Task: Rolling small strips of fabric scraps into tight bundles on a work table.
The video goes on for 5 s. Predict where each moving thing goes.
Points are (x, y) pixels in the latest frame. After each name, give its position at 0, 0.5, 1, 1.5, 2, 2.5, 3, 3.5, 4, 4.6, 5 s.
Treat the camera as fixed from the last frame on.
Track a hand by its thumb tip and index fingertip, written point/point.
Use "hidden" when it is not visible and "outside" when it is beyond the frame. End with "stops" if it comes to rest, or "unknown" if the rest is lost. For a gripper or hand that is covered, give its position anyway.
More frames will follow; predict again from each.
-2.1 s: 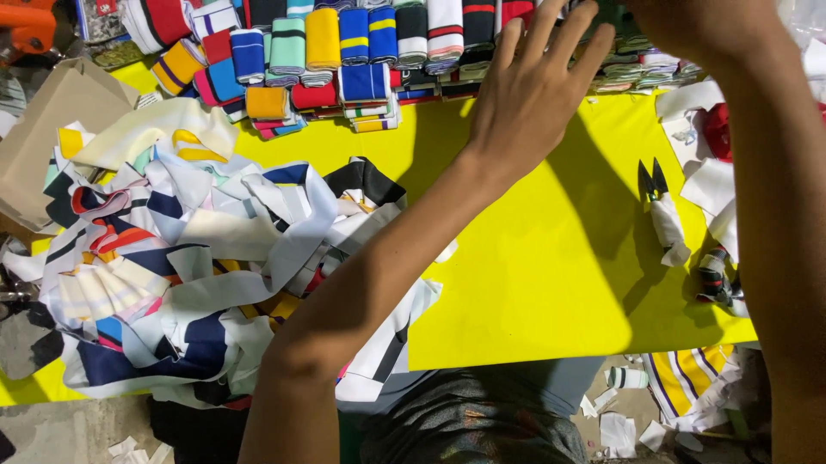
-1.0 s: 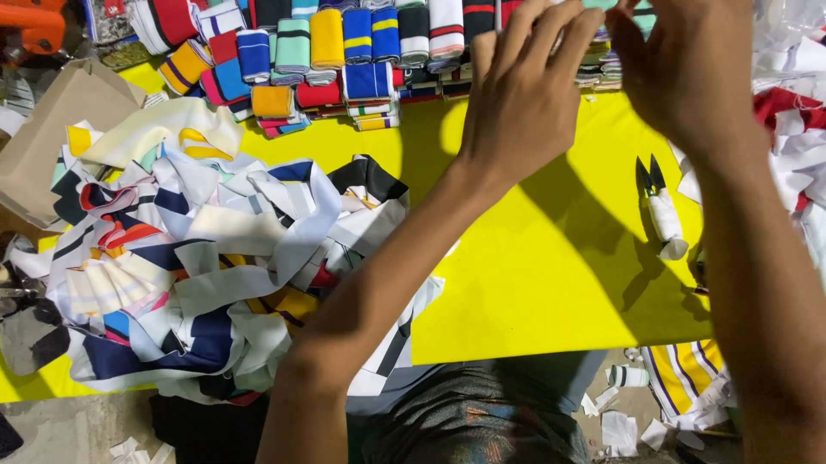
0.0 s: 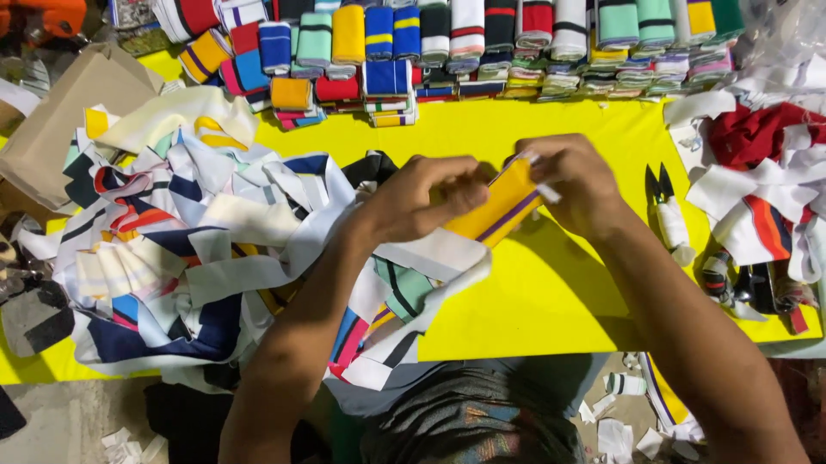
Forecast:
yellow fabric strip with purple stripe and white backing: (501, 206) (578, 156) (609, 167) (534, 113) (633, 132) (603, 132) (523, 162) (516, 161) (497, 174) (510, 178) (538, 154)
left hand: (491, 188)/(485, 204) (473, 213)/(473, 209) (592, 190)/(605, 129) (509, 134)/(539, 96) (500, 227)/(504, 212) (626, 224)/(639, 203) (486, 143)/(505, 149) (507, 178)/(491, 175) (505, 200)/(507, 145) (495, 193)/(499, 177) (465, 180)/(478, 146)
right hand: (542, 174)/(525, 178) (683, 112)/(684, 130) (601, 135)/(578, 154) (555, 142)/(536, 171) (721, 66)/(704, 114) (626, 103)/(617, 125) (561, 138)/(543, 148) (535, 135)/(551, 173) (516, 165)/(498, 175) (558, 159)/(533, 154) (649, 142)/(608, 139)

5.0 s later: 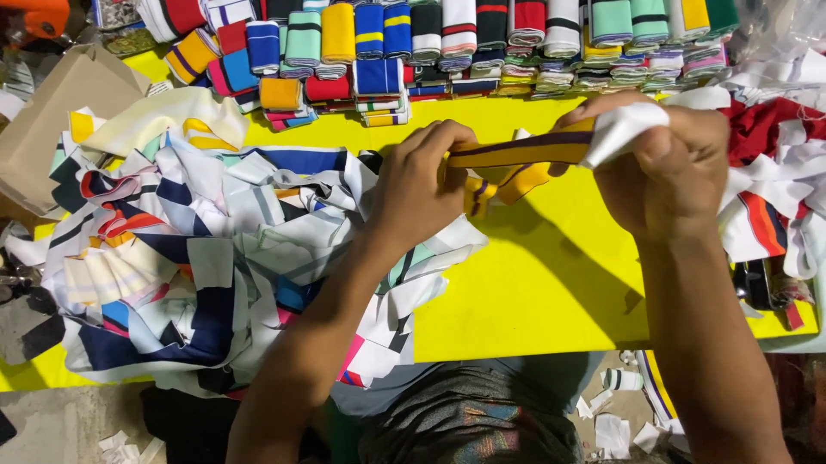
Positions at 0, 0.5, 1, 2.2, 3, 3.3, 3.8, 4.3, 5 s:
yellow fabric strip with purple stripe and white backing: (536, 152) (538, 133) (491, 166) (490, 181) (489, 187) (489, 183) (485, 176) stops
left hand: (462, 179)/(475, 145) (502, 221)/(494, 207) (491, 162)/(484, 116) (478, 158)/(485, 160) (482, 165)/(487, 164) (478, 161)/(484, 158) (484, 168)/(483, 156) (478, 166)/(483, 150) (483, 171)/(483, 152)
right hand: (649, 140)/(607, 137) (628, 121)/(600, 95) (512, 156)/(508, 132) (512, 150)/(503, 154) (506, 158)/(499, 167) (501, 165)/(497, 163) (504, 165)/(502, 158) (506, 163)/(506, 151) (516, 161)/(506, 154)

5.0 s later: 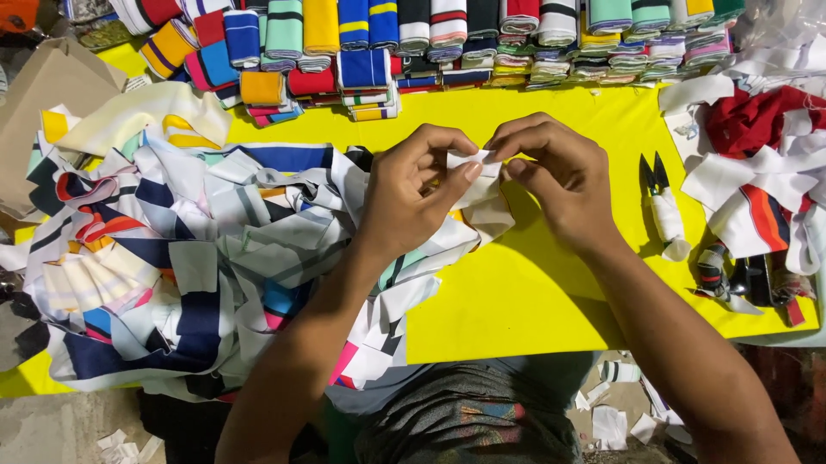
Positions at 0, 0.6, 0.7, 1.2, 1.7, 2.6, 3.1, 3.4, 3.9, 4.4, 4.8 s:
yellow fabric strip with purple stripe and white backing: (475, 174) (475, 167) (476, 167) (479, 160) (483, 166) (483, 157) (483, 163) (488, 168) (480, 156) stops
left hand: (472, 170)/(472, 150) (469, 160)/(470, 145) (468, 160)/(470, 146) (467, 163)/(471, 147) (460, 167)/(472, 146) (473, 172)/(469, 136) (461, 163)/(474, 147) (456, 162)/(475, 151) (471, 163)/(468, 139) (469, 161)/(473, 151) (464, 156)/(469, 142)
right hand: (508, 158)/(497, 151) (494, 155)/(489, 143) (492, 157)/(486, 143) (492, 164)/(489, 145) (504, 159)/(498, 149) (494, 162)/(492, 145) (500, 162)/(496, 147) (511, 162)/(496, 149) (493, 160)/(488, 148) (496, 155)/(488, 148) (492, 161)/(486, 151)

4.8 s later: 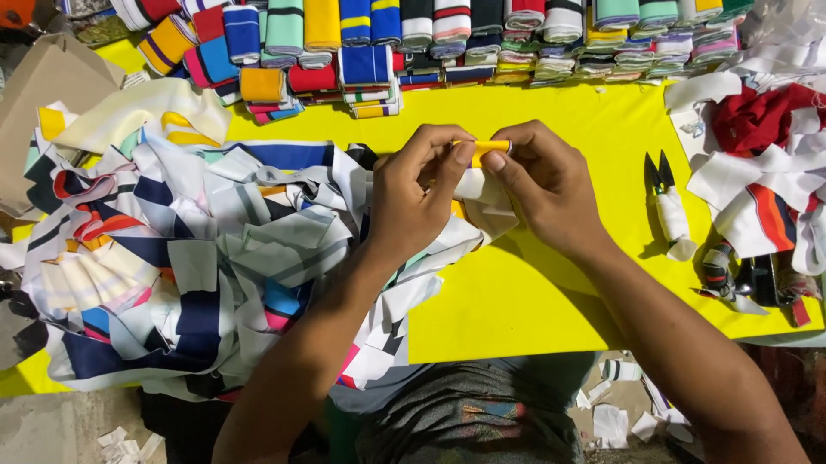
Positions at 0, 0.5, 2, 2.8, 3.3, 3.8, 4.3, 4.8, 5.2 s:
yellow fabric strip with purple stripe and white backing: (481, 155) (484, 152) (483, 152) (482, 150) (486, 165) (480, 153) (466, 164) (482, 153) (483, 150)
left hand: (466, 153)/(471, 139) (468, 159)/(472, 138) (475, 159)/(467, 146) (471, 158)/(468, 139) (447, 157)/(471, 150) (474, 165)/(475, 142) (491, 177)/(477, 117) (474, 165)/(473, 147) (478, 167)/(475, 149)
right hand: (494, 158)/(488, 148) (503, 156)/(502, 138) (493, 156)/(486, 142) (495, 157)/(490, 140) (519, 158)/(504, 147) (509, 146)/(494, 132) (494, 155)/(479, 148) (504, 142)/(491, 133) (498, 148)/(488, 135)

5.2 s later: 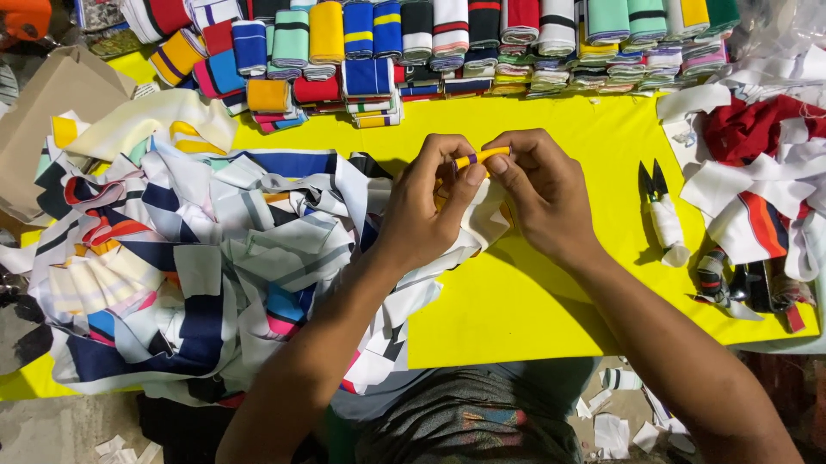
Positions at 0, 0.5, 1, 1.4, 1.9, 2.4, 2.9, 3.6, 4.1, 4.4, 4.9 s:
left hand: (477, 175)/(474, 158) (471, 170)/(470, 156) (468, 168)/(470, 155) (464, 165)/(470, 160) (472, 170)/(472, 162) (474, 173)/(474, 159) (465, 172)/(466, 159) (466, 169)/(468, 151) (448, 163)/(469, 153) (469, 174)/(467, 154) (471, 169)/(468, 151)
right hand: (496, 157)/(486, 146) (496, 161)/(485, 148) (494, 161)/(485, 149) (493, 165)/(482, 154) (496, 163)/(482, 156) (498, 161)/(487, 158) (489, 173)/(480, 161) (492, 166)/(485, 153) (509, 162)/(499, 147) (513, 161)/(493, 143) (494, 162)/(488, 147)

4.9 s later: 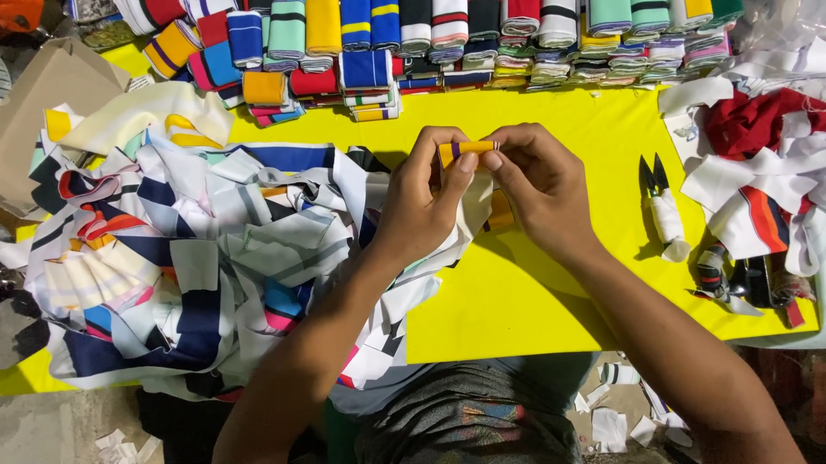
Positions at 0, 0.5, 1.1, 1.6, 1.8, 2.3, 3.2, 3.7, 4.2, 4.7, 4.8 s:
yellow fabric strip with purple stripe and white backing: (469, 153) (465, 145) (472, 152) (482, 149) (481, 153) (482, 165) (465, 164) (476, 151) stops
left hand: (470, 164)/(467, 146) (453, 154)/(461, 139) (466, 164)/(468, 145) (464, 165)/(463, 146) (456, 163)/(461, 147) (452, 167)/(465, 145) (479, 178)/(470, 149) (467, 167)/(464, 148) stops
right hand: (493, 157)/(487, 142) (489, 158)/(480, 123) (490, 162)/(487, 153) (492, 160)/(488, 148) (495, 159)/(493, 137) (519, 166)/(498, 148) (483, 168)/(466, 157) (492, 158)/(478, 148) stops

